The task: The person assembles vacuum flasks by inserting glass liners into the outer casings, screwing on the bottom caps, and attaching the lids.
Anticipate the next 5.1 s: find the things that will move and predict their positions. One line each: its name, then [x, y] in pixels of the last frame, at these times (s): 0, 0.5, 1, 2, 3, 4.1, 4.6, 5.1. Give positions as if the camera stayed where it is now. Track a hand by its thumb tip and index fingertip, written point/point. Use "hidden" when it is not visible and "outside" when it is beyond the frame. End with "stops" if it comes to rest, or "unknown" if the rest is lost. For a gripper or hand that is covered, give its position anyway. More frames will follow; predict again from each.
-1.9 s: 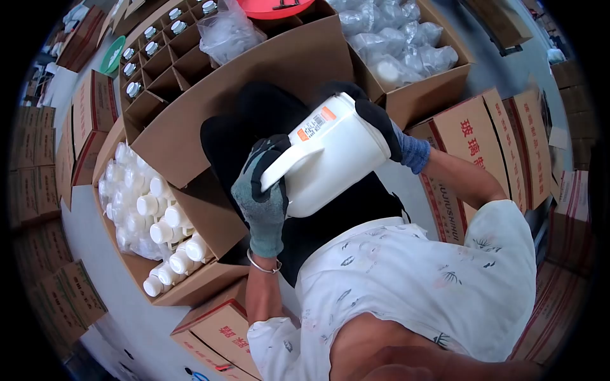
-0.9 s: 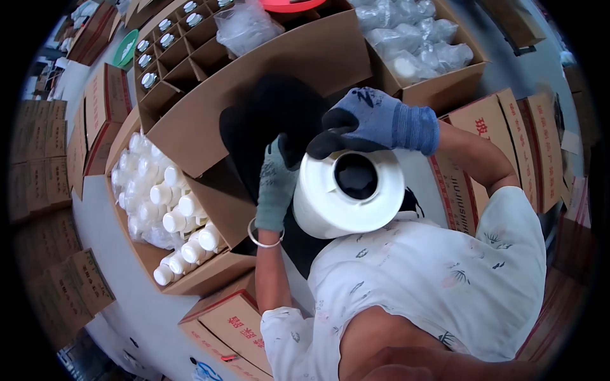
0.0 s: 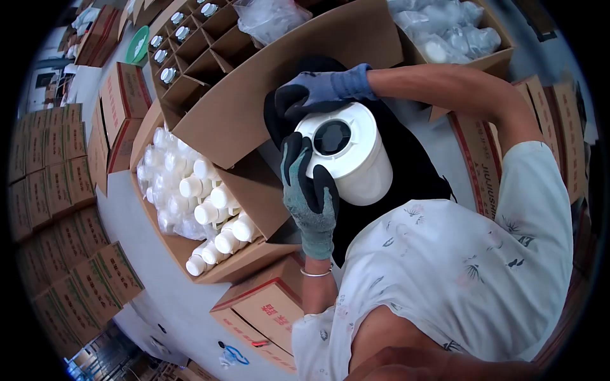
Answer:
cream-white vacuum flask: [351, 164] [352, 163] [347, 162] [364, 174] [359, 173] [401, 188] [400, 188] [401, 152]
white bottom cap with black centre: [334, 139] [340, 138] [332, 133] [341, 162] [335, 159] [441, 190] [439, 157] [444, 132]
left hand: [312, 167]/[306, 143] [304, 139]/[297, 120] [289, 167]/[273, 145] [332, 163]/[337, 133] [299, 164]/[311, 149] [367, 169]/[354, 147] [357, 178]/[363, 165] [345, 146]/[353, 132]
right hand: [290, 120]/[286, 113] [320, 116]/[313, 94] [307, 124]/[286, 120] [334, 116]/[313, 120] [330, 114]/[313, 118] [452, 160]/[441, 145] [448, 205]/[410, 150] [444, 110]/[420, 83]

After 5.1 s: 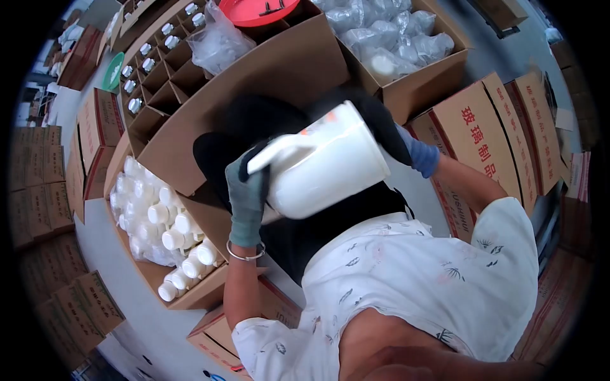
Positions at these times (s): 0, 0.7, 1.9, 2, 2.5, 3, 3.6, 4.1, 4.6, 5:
cream-white vacuum flask: [324, 162] [306, 147] [291, 129] [288, 140] [278, 161] [291, 192] [290, 185] [299, 186] stops
white bottom cap with black centre: [370, 136] [339, 103] [325, 95] [313, 93] [324, 133] hidden hidden hidden hidden hidden
clear plastic bag: hidden hidden hidden hidden hidden [380, 41] [372, 24] [245, 7] [218, 64] [225, 124]
left hand: [269, 163]/[277, 149] [248, 153]/[248, 136] [225, 139]/[230, 119] [227, 147]/[228, 132] [214, 147]/[221, 133] [287, 191]/[253, 151] [230, 136]/[232, 121] [288, 69]/[239, 26] [186, 118]/[189, 104] [232, 195]/[230, 186]
right hand: [364, 115]/[342, 93] [353, 121]/[308, 81] [311, 74]/[289, 68] [315, 110]/[271, 65] [324, 184]/[289, 118] [372, 58]/[373, 53] [370, 7]/[369, 8] outside [250, 72]/[239, 52] [278, 112]/[277, 86]

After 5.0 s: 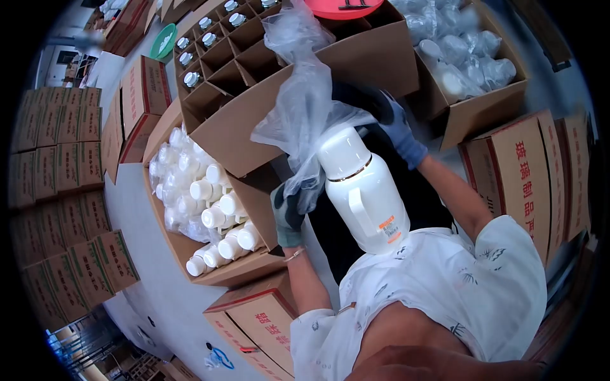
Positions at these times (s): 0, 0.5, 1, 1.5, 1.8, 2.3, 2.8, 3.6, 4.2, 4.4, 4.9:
cream-white vacuum flask: [364, 192] [360, 193] [322, 196] [321, 120] [379, 48] [431, 31] [429, 48] stops
clear plastic bag: [303, 119] [347, 183] [331, 199] [332, 119] [388, 49] [431, 33] [428, 51] stops
pale grey flask casing: [430, 57] [430, 57] [430, 57] [417, 59] [464, 29] [539, 79] [382, 66] [354, 179] [346, 192] [347, 184] [355, 200]
grey bottom cap with black centre: hidden hidden hidden hidden hidden hidden hidden [331, 134] [317, 147] [321, 145] [326, 159]
pale grey cup lid: [430, 50] [430, 50] [430, 50] [428, 47] [488, 14] [568, 97] [419, 121] [387, 220] [357, 217] [361, 212] hidden
left hand: [297, 192]/[295, 182] [339, 261]/[335, 243] [296, 229]/[297, 222] [318, 174]/[315, 165] [377, 81]/[373, 78] [445, 59]/[441, 59] [382, 48]/[403, 53] [277, 161]/[286, 141] [281, 148]/[304, 135] [254, 183]/[274, 165] [287, 185]/[290, 157]
right hand: [361, 118]/[363, 91] [424, 222]/[419, 211] [461, 123]/[459, 103] [420, 72]/[421, 73] [480, 51]/[480, 41] [540, 114]/[546, 111] [440, 153]/[432, 139] [369, 138]/[355, 129] [338, 179]/[325, 160] [356, 128]/[342, 121] [361, 131]/[342, 108]

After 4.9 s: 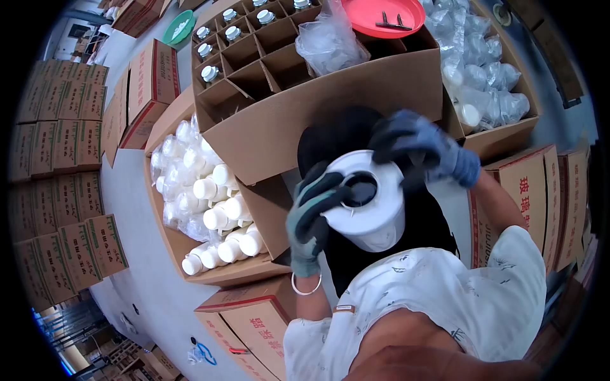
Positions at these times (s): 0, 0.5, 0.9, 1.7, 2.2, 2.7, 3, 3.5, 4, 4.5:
pale grey flask casing: [374, 227] [373, 238] [371, 224] [359, 202] [359, 202] [359, 202] [359, 202] [359, 202] [338, 254] [311, 227]
grey bottom cap with black centre: [360, 190] [357, 200] [351, 184] [251, 104] [300, 36] [308, 37] stops
silver glass liner with white stopper: [210, 73] [210, 73] [210, 73] [210, 73] [210, 73] [210, 82] [186, 74] [317, 141] [333, 189] [341, 217]
pale grey cup lid: hidden hidden hidden hidden hidden hidden hidden [391, 259] [410, 250] [423, 249]
left hand: [321, 214]/[324, 184] [310, 199]/[303, 174] [352, 224]/[332, 164] [259, 129]/[262, 102] [276, 109]/[260, 94] [245, 112]/[244, 97] [225, 127]/[228, 107] [282, 137]/[263, 110] [315, 264]/[303, 249] [308, 247]/[292, 226]
right hand: [399, 168]/[384, 143] [403, 201]/[376, 169] [372, 181]/[354, 144] [285, 110]/[266, 71] [292, 43]/[301, 29] [210, 85]/[199, 78] [202, 70]/[173, 57] [400, 170]/[390, 131] [400, 269]/[394, 217] [396, 252]/[372, 201]

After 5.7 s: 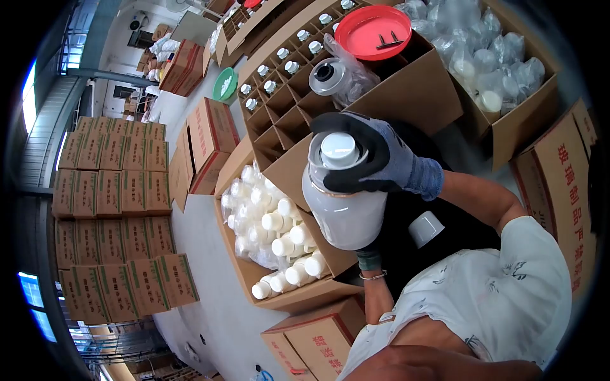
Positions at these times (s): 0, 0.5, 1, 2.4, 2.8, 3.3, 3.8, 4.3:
pale grey flask casing: [345, 205] [355, 219] [354, 238] [344, 196] [344, 186] [335, 168] [392, 195] [389, 198]
grey bottom cap with black centre: [327, 75] [327, 75] [327, 75] [327, 75] [327, 75] [327, 75] [323, 79] [355, 124]
silver glass liner with white stopper: [338, 152] [354, 192] [369, 216] hidden hidden hidden [387, 183] [382, 183]
pale grey cup lid: [426, 229] [426, 229] [426, 224] [402, 172] [396, 174] [407, 161] [415, 233] [411, 234]
left hand: [379, 227]/[366, 215] [377, 230]/[364, 218] [366, 246]/[352, 233] [321, 219]/[305, 206] [335, 208]/[327, 191] [310, 179]/[301, 160] [362, 155]/[360, 141] [367, 152]/[347, 116]
right hand: [332, 186]/[322, 125] [366, 235]/[328, 177] [428, 229]/[409, 196] [398, 173]/[389, 147] [404, 191]/[386, 177] [403, 153]/[394, 144] [322, 82]/[305, 76] [356, 107]/[347, 116]

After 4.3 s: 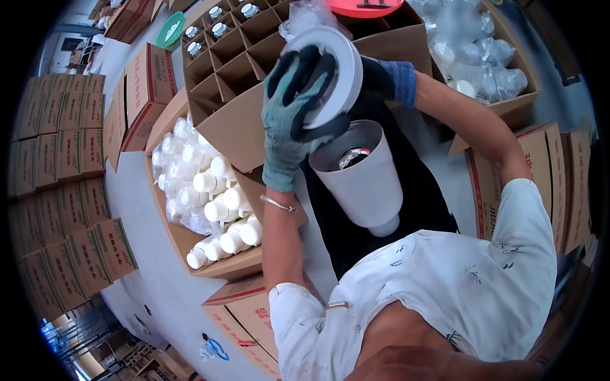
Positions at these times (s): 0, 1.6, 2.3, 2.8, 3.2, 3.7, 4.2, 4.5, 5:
pale grey flask casing: [360, 179] [416, 220] [419, 172] [404, 158] [393, 159] [366, 207] [338, 211] [322, 206] [322, 202]
grey bottom cap with black centre: [324, 78] [445, 186] [454, 144] [439, 128] [433, 144] hidden hidden hidden hidden
pale grey cup lid: [385, 227] [370, 256] [363, 227] [344, 211] [343, 182] [341, 153] [322, 159] [313, 160] [315, 153]
clear plastic bag: hidden hidden hidden hidden hidden hidden [197, 145] [197, 145] [180, 141]
left hand: [338, 116]/[321, 66] [362, 198]/[359, 179] [360, 158]/[362, 138] [335, 136]/[339, 124] [330, 139]/[337, 120] [349, 211]/[356, 177] [231, 193]/[223, 187] [218, 178]/[215, 175] [179, 150]/[182, 146]
right hand: [328, 60]/[312, 68] [438, 192]/[416, 165] [467, 128]/[434, 96] [446, 116]/[425, 73] [428, 173]/[420, 108] [366, 99]/[354, 96] [322, 158]/[312, 142] [317, 141]/[319, 143] [300, 113]/[303, 115]

